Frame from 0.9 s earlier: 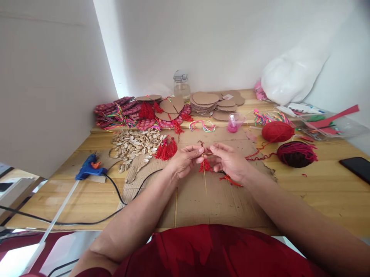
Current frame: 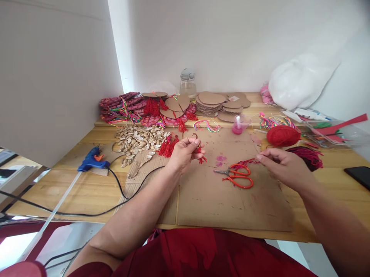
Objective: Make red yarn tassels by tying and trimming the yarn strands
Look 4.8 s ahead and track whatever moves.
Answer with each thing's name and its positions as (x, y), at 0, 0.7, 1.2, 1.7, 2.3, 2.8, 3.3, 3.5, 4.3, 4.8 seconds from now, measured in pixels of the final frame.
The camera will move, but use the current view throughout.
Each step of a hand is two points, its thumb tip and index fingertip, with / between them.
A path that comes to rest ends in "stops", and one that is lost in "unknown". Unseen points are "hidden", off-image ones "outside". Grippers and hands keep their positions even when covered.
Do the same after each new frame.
red yarn tassel: (201, 155) (201, 152) (200, 152) (204, 154) (206, 154) (205, 154) (207, 155) (208, 156) stops
orange-handled scissors: (236, 175) (231, 170) (234, 167) (224, 159) (223, 160) (225, 159) stops
thin gold thread: (231, 156) (223, 140) (225, 153) hidden hidden hidden hidden hidden (222, 150) (214, 143)
left hand: (202, 139)/(198, 143) (201, 138)/(196, 143) (200, 138)/(196, 142) (203, 140)/(199, 145) (206, 142)/(202, 147) (204, 142)/(201, 146) (207, 144)/(204, 148) stops
right hand: (256, 156)/(258, 160) (241, 178)/(240, 177) (241, 176)/(241, 176) (213, 173)/(221, 183) (209, 173)/(222, 181) (213, 172)/(223, 182) (214, 169)/(223, 181) stops

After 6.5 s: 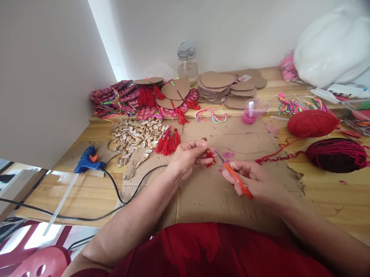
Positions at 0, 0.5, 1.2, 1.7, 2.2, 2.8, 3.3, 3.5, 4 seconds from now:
red yarn tassel: (209, 158) (210, 164) (210, 164) (210, 163) (209, 164) (208, 166) (208, 166) (208, 165) (208, 156)
orange-handled scissors: (234, 174) (228, 177) (229, 175) (229, 174) (228, 176) (228, 176) (229, 177) (230, 175) (231, 158)
thin gold thread: hidden hidden (232, 153) (227, 150) (222, 148) (225, 155) (226, 154) hidden hidden
left hand: (210, 143)/(208, 149) (210, 147)/(210, 152) (211, 147)/(213, 151) (211, 152)/(210, 145) (211, 155)/(210, 146) (214, 157)/(212, 148) (214, 158)/(213, 148) (213, 156)/(211, 147) (208, 148)/(209, 139)
right hand: (219, 174)/(236, 182) (220, 181)/(238, 185) (220, 177)/(237, 184) (220, 175)/(236, 183) (219, 178)/(236, 182) (219, 179)/(236, 182) (220, 179)/(238, 185) (222, 176)/(238, 184) (232, 161)/(232, 163)

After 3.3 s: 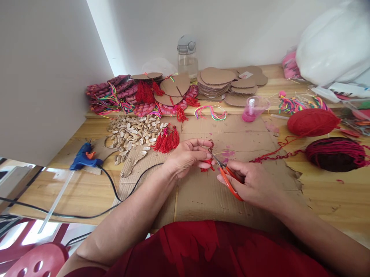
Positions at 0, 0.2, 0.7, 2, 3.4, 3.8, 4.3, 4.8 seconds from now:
red yarn tassel: (207, 165) (207, 163) (207, 154) (228, 156) (228, 159) (220, 166) (206, 165) (215, 185)
orange-handled scissors: (228, 175) (229, 174) (230, 156) (218, 176) stops
left hand: (213, 156)/(212, 146) (212, 155)/(210, 145) (207, 146)/(208, 136) (228, 162)/(231, 164) (233, 164)/(227, 162) (219, 148)/(212, 151) (209, 141)/(201, 142) (220, 153)/(210, 152)
right hand: (218, 177)/(236, 183) (220, 174)/(236, 182) (231, 159)/(231, 161) (238, 153)/(234, 152) (228, 153)/(219, 151) (218, 166)/(218, 178) (224, 200)/(230, 207) (210, 172)/(210, 184)

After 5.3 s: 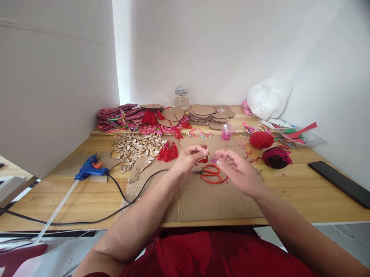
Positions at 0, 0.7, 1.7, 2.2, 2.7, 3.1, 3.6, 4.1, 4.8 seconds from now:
red yarn tassel: (204, 158) (208, 172) (171, 151) hidden hidden hidden hidden hidden hidden
left hand: (210, 151)/(205, 155) (213, 153)/(208, 154) (173, 142)/(169, 147) (165, 142)/(163, 145) (158, 139)/(159, 139) (204, 169)/(203, 170) (247, 220)/(247, 222) (224, 185)/(225, 184) (208, 157)/(208, 158)
right hand: (216, 162)/(213, 158) (215, 165)/(214, 166) (224, 156)/(223, 156) (221, 160)/(220, 162) (223, 159)/(221, 161) (227, 156)/(225, 162) (216, 171)/(215, 175) (230, 184)/(226, 187) (222, 157)/(221, 155)

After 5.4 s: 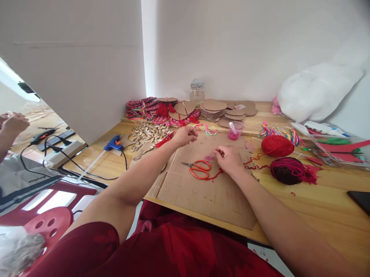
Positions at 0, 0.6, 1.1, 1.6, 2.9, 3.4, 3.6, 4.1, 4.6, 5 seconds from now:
left hand: (195, 139)/(196, 138) (192, 125)/(194, 122) (218, 144)/(215, 135) (211, 166)/(210, 160) (187, 188)/(191, 184) stops
right hand: (216, 151)/(215, 154) (215, 153)/(214, 153) (220, 145)/(213, 146) (286, 145)/(283, 145) (296, 159)/(304, 156) (314, 161)/(322, 160) (309, 168)/(317, 168) (322, 184)/(322, 177) (291, 215)/(287, 218) (330, 190)/(321, 191)

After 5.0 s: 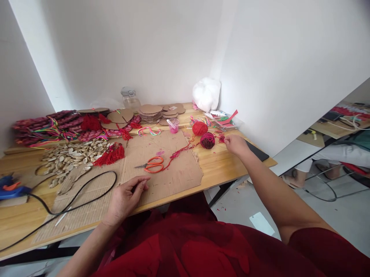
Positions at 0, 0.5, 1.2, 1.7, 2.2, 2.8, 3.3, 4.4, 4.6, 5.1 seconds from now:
left hand: (146, 182)/(148, 179) (145, 183)/(149, 179) (145, 184)/(144, 186) (145, 182)/(138, 194) (145, 182)/(142, 191) stops
right hand: (225, 143)/(224, 145) (223, 144)/(223, 146) (216, 150)/(214, 152) stops

